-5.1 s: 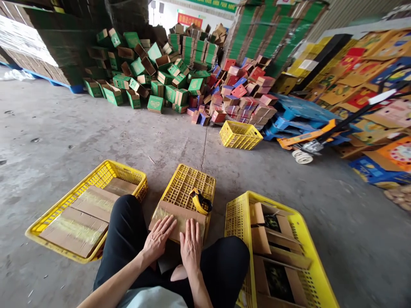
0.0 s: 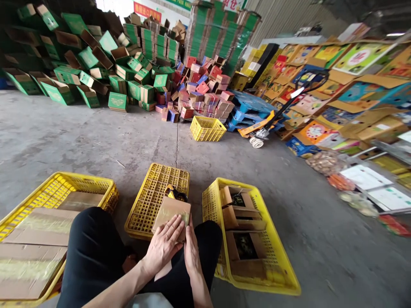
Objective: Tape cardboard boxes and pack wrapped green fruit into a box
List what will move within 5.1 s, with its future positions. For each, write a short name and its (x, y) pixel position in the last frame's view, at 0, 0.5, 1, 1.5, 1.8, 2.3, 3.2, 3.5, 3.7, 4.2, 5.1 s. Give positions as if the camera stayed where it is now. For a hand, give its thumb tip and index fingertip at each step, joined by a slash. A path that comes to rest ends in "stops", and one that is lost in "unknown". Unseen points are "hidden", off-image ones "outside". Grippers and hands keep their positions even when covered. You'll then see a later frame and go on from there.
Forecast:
small taped brown cardboard box: (172, 221) (178, 223) (177, 223) (181, 224) (180, 224) (175, 223) (172, 222) (173, 219) (174, 221) (176, 230) (159, 229)
left hand: (181, 240)/(185, 222) (186, 242)/(192, 227) (185, 242)/(191, 228) (176, 232)/(180, 216) (178, 244)/(180, 222) (173, 240)/(178, 226) (173, 237)/(175, 224) (174, 234)/(174, 219) (173, 236)/(174, 222) (166, 248)/(162, 226) (179, 262)/(182, 233)

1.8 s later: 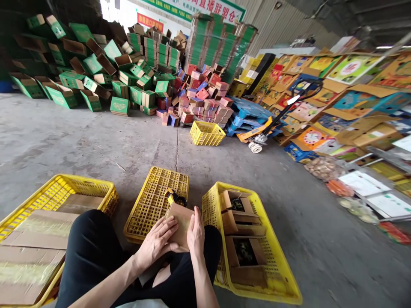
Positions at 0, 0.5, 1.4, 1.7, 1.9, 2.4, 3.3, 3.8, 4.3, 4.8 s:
small taped brown cardboard box: (180, 227) (175, 226) (172, 225) (172, 222) (174, 224) (176, 233) (158, 233) stops
left hand: (177, 247)/(180, 225) (173, 243)/(178, 229) (173, 240)/(175, 227) (174, 237)/(174, 223) (173, 240)/(174, 226) (165, 251)/(162, 229) (178, 266)/(182, 236) (167, 254)/(173, 232) (157, 245)/(160, 225) (155, 244)/(160, 228)
right hand: (193, 216)/(194, 206) (182, 215)/(184, 204) (176, 220)/(183, 204) (178, 212)/(183, 201) (184, 214)/(185, 204) (191, 221)/(197, 211) (191, 232)/(187, 223) (189, 231)/(190, 223) (188, 234)/(188, 224) (184, 235)/(188, 223)

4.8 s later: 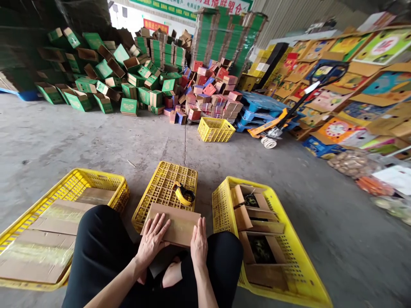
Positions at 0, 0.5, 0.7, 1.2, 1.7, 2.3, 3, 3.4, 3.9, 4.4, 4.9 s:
left hand: (166, 236)/(170, 219) (162, 233)/(170, 219) (166, 236)/(169, 219) (167, 228)/(164, 213) (192, 239)/(194, 225) (171, 236)/(173, 219) (153, 224)/(149, 209) (148, 222)/(143, 206) (148, 223)/(147, 208) unknown
right hand: (195, 228)/(199, 217) (170, 233)/(171, 219) (171, 232)/(173, 219) (187, 235)/(194, 221) (188, 239)/(188, 222) (187, 235)/(195, 222) (190, 233)/(199, 220) (186, 226)/(192, 214) (175, 228)/(181, 216) (156, 234)/(159, 220) (180, 226)/(172, 220)

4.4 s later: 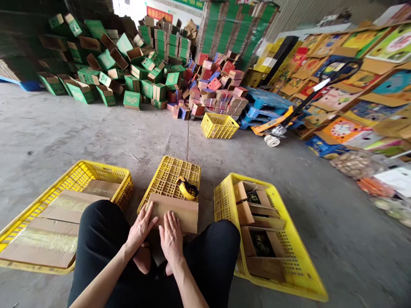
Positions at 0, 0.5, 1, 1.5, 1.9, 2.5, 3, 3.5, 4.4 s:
right hand: (163, 226)/(165, 213) (186, 219)/(178, 214) (186, 224)/(178, 219) (186, 223)/(178, 218) (183, 224)/(179, 217) (182, 224)/(180, 213) (181, 224)/(180, 213) (181, 224)/(179, 213) (189, 222)/(192, 210)

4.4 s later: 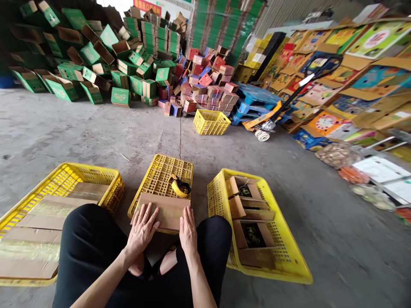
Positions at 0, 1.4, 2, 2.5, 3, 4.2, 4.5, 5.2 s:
small taped brown cardboard box: (162, 213) (162, 215) (162, 215) (161, 213) (163, 212) (161, 205) (175, 209) (178, 209)
left hand: (157, 222)/(158, 208) (158, 224)/(158, 208) (153, 218)/(151, 204) (170, 223)/(173, 209) (152, 218)/(154, 205) (183, 225)/(180, 201) (201, 234)/(195, 206) (175, 225)/(177, 206)
right hand: (181, 219)/(184, 207) (188, 231)/(187, 221) (179, 229)/(181, 217) stops

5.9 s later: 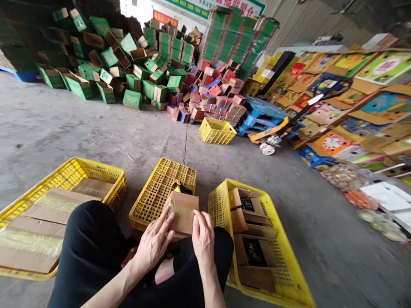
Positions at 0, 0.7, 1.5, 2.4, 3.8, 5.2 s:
left hand: (171, 231)/(173, 213) (182, 224)/(182, 204) (182, 221)/(178, 209) (179, 237)/(176, 213) (179, 234)/(178, 212) (171, 236)/(175, 217)
right hand: (197, 218)/(193, 210) (194, 217)/(192, 207) (194, 218)/(193, 207) (192, 222)/(189, 209) (180, 200)/(175, 197) (187, 219)/(193, 203)

